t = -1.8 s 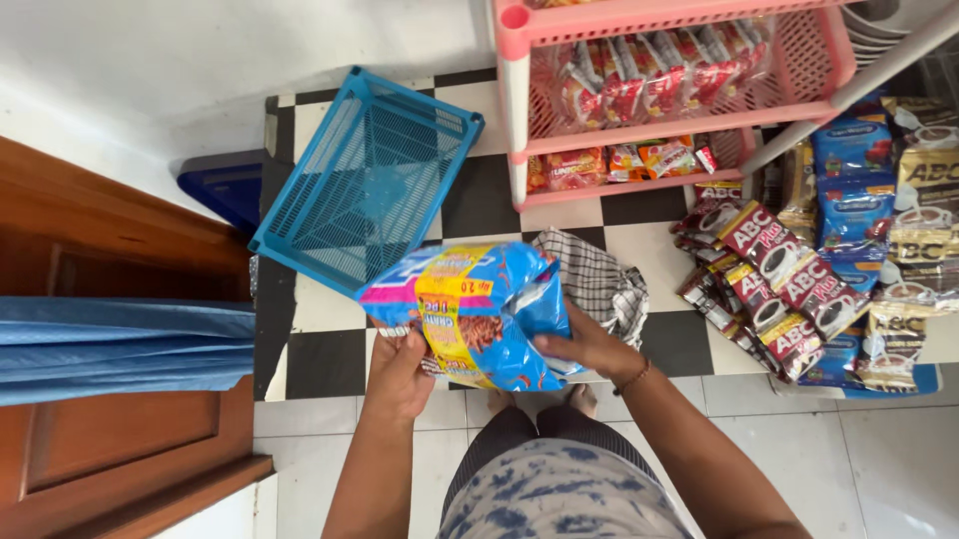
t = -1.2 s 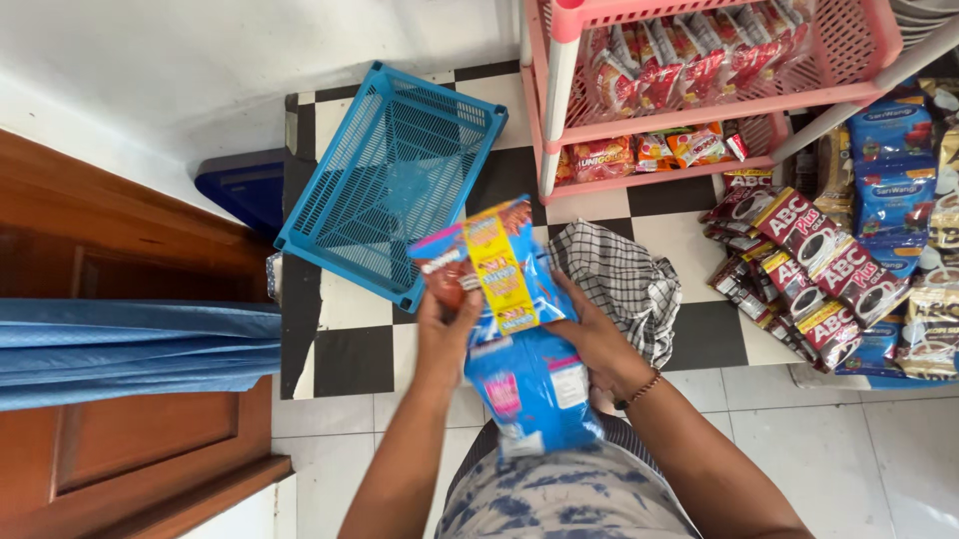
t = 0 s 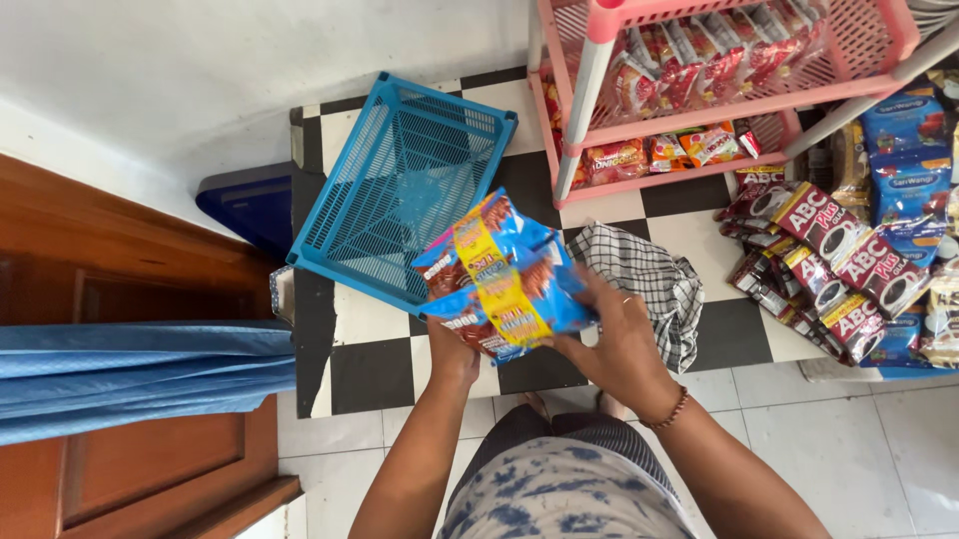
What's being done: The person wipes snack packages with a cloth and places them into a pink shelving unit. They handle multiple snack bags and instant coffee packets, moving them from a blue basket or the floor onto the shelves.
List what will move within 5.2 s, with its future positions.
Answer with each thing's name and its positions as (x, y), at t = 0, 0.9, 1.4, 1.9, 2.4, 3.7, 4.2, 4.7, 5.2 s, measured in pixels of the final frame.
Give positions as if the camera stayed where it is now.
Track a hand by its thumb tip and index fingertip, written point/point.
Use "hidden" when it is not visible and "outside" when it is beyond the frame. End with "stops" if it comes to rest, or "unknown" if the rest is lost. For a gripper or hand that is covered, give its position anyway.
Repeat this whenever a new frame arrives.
strip of blue and yellow snack bags: (502, 284) (483, 291) (470, 293) (641, 264) outside outside outside outside outside
left hand: (463, 292)/(459, 271) (429, 318)/(454, 288) (416, 315)/(441, 287) (600, 305)/(538, 244) outside outside outside outside (775, 221)/(739, 172)
right hand: (551, 348)/(574, 287) (520, 323)/(533, 280) (501, 370)/(512, 291) (737, 306)/(741, 242) outside outside outside outside outside/(820, 106)

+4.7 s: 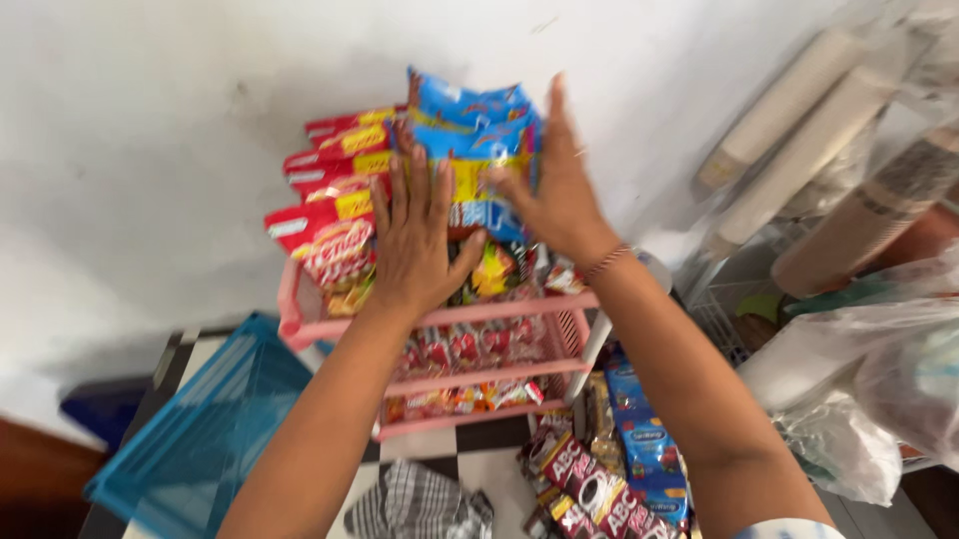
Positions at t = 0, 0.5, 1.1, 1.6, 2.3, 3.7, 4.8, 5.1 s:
strip of blue and yellow snack bags: (468, 157) (479, 218) hidden hidden hidden hidden hidden hidden
black and white checked cloth: (420, 506) (420, 506) outside (435, 507) (315, 492) (247, 365) (167, 376) (156, 448)
blue plastic basket: (202, 434) (202, 434) (202, 434) (202, 434) (196, 431) (17, 464) outside outside
left hand: (481, 233)/(437, 161) (450, 491)/(438, 438) outside outside/(149, 538) outside outside outside outside
right hand: (491, 173)/(566, 77) (530, 422)/(457, 400) outside (427, 537)/(451, 496) (298, 516)/(320, 472) (246, 370)/(260, 342) (157, 397)/(164, 372) (139, 469)/(147, 438)

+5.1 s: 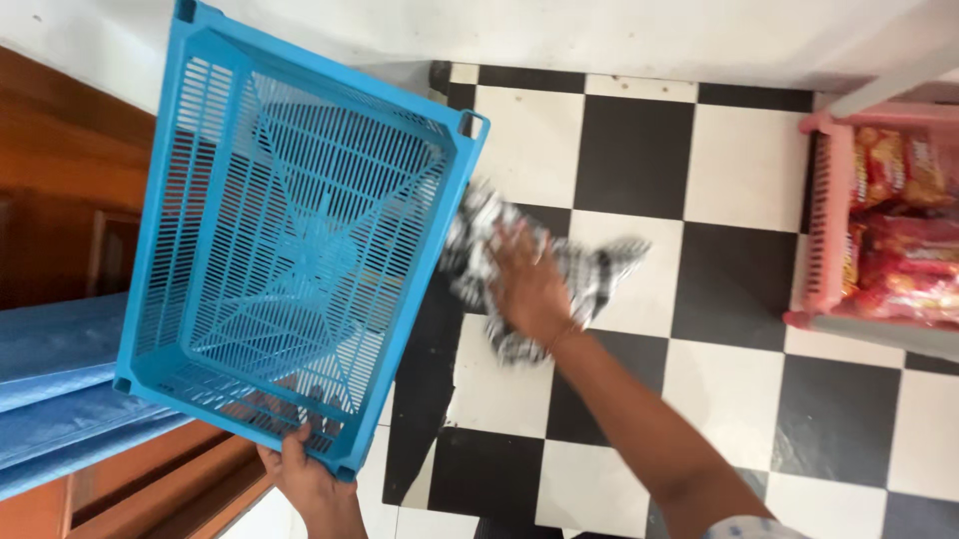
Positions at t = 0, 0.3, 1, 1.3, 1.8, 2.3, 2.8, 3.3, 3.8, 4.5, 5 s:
black and white checked cloth: (527, 274) (508, 416) (572, 410) (583, 506) (729, 343) outside (832, 446) (868, 527) outside outside outside
blue plastic basket: (304, 244) (337, 239) (464, 281) (489, 319) (521, 339) (566, 301) (593, 279) (639, 298) (669, 311) stops
left hand: (310, 427)/(278, 404) (329, 422)/(295, 396) (415, 432)/(384, 405) (440, 461)/(408, 433) (473, 480)/(438, 451) (517, 427)/(474, 402) (564, 403)/(523, 384) (591, 426)/(560, 393) (705, 513)/(652, 462) outside outside
right hand: (487, 285)/(485, 241) (487, 440)/(469, 405) (502, 435)/(496, 384) outside/(526, 514) (651, 362)/(670, 308) outside/(662, 502) (760, 430)/(793, 394) (834, 532)/(861, 510) (912, 481)/(957, 446) outside outside

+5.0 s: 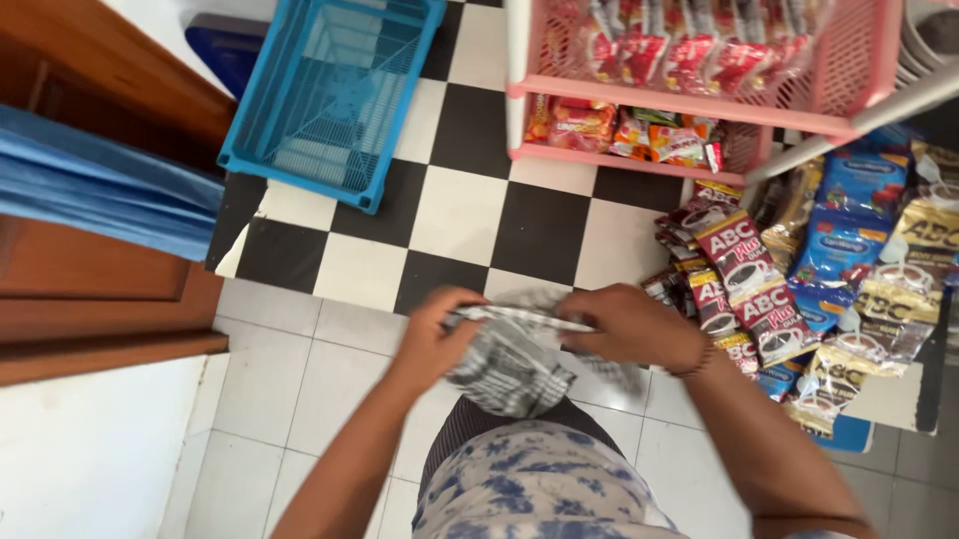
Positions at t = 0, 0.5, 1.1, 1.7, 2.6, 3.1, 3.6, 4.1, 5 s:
black and white checked cloth: (517, 352) (490, 317) (548, 235) (521, 282) (542, 295) (536, 270) (529, 262) (542, 249) (544, 236)
left hand: (486, 325)/(489, 307) (505, 313)/(515, 266) (382, 223)/(386, 179) (478, 274)/(459, 256) (368, 358)/(384, 289) (454, 278)/(451, 250) (495, 340)/(506, 299) (488, 226)/(483, 209) (506, 198)/(500, 181)
right hand: (564, 338)/(559, 316) (583, 276)/(564, 252) (738, 135)/(725, 125) (589, 321)/(600, 308) (786, 389)/(751, 335) (606, 311)/(609, 292) (542, 353)/(538, 307) (601, 254)/(605, 243) (579, 243)/(589, 216)

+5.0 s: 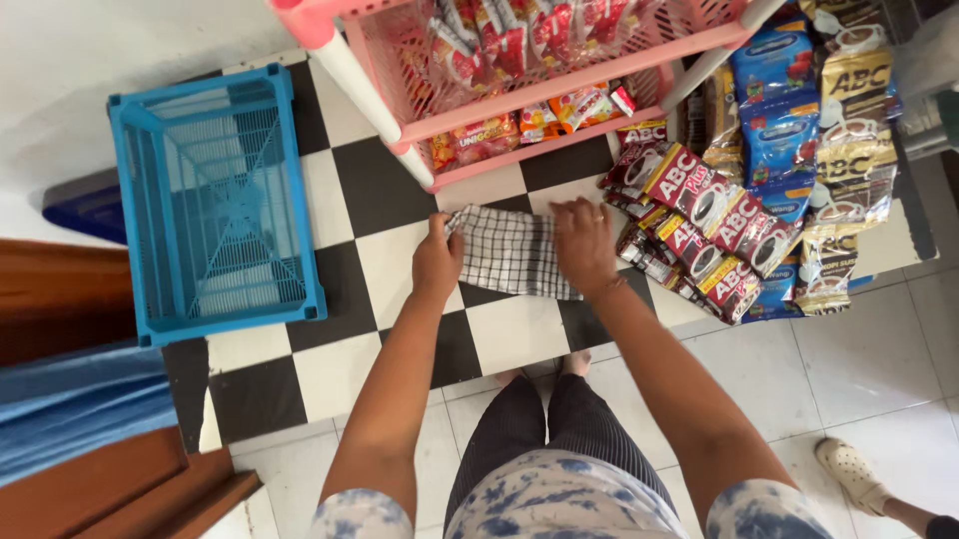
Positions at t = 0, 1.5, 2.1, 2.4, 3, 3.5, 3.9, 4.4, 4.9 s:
black and white checked cloth: (514, 252) (791, 259) (808, 267) (744, 306) (692, 244) (758, 182) (722, 175) (647, 266) (665, 248)
strip of maroon ABC Plus coffee sachets: (722, 205) (727, 203) (755, 183) (858, 168) (789, 375) (651, 263) (688, 320) (657, 314) (631, 308)
left hand: (460, 232)/(447, 219) (714, 230)/(695, 216) (712, 120)/(719, 108) (813, 108)/(833, 62) (614, 417)/(639, 249) (552, 260)/(584, 180) (573, 269)/(640, 191) (547, 256)/(603, 188) (565, 236)/(573, 198)
right hand: (550, 244)/(547, 213) (802, 259)/(799, 217) (828, 295)/(831, 262) (767, 317)/(748, 293) (712, 243)/(706, 209) (764, 213)/(778, 154) (684, 257)/(672, 186) (631, 338)/(622, 263) (634, 257)/(626, 183)

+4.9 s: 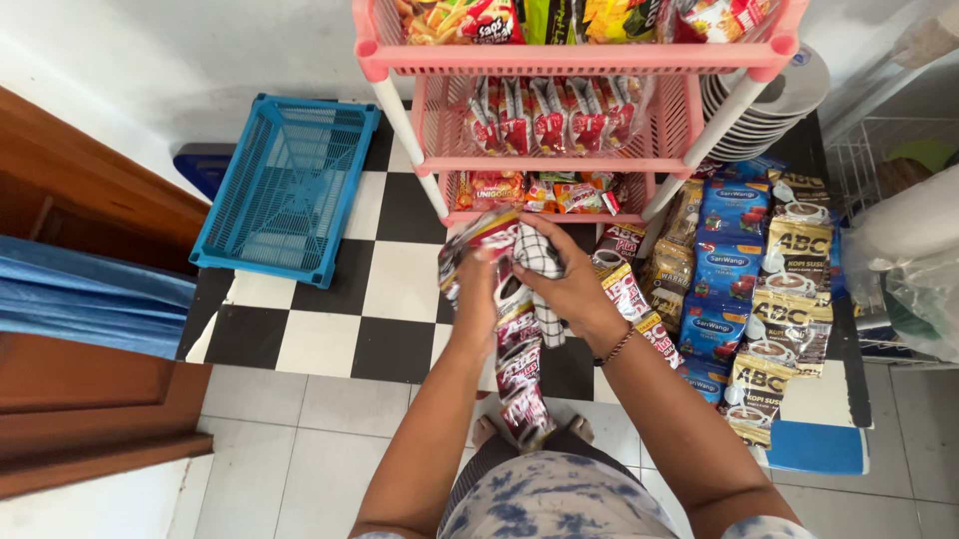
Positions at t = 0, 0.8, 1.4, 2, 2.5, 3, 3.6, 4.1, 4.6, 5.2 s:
black and white checked cloth: (539, 277) (513, 236) (489, 277) (525, 305) (542, 351) (507, 268) (489, 271) (526, 328) (491, 222) (529, 208)
strip of maroon ABC Plus coffee sachets: (509, 322) (500, 310) (527, 378) (491, 311) (492, 347) (472, 273) (463, 237) (445, 284) (525, 340) (470, 276)
left hand: (472, 248)/(496, 232) (409, 277)/(488, 234) (403, 272)/(488, 229) (423, 265)/(479, 249) (428, 284)/(472, 266) (404, 284)/(484, 240) (411, 286)/(486, 244) (385, 257)/(430, 223) (428, 298)/(499, 253) (470, 255)/(462, 221)
right hand: (514, 276)/(521, 221) (474, 311)/(478, 245) (474, 331)/(461, 278) (505, 304)/(509, 271) (531, 362)/(521, 336) (482, 318)/(485, 257) (472, 324)/(467, 258) (510, 320)/(513, 267) (465, 268)/(458, 206) (529, 226)/(517, 180)

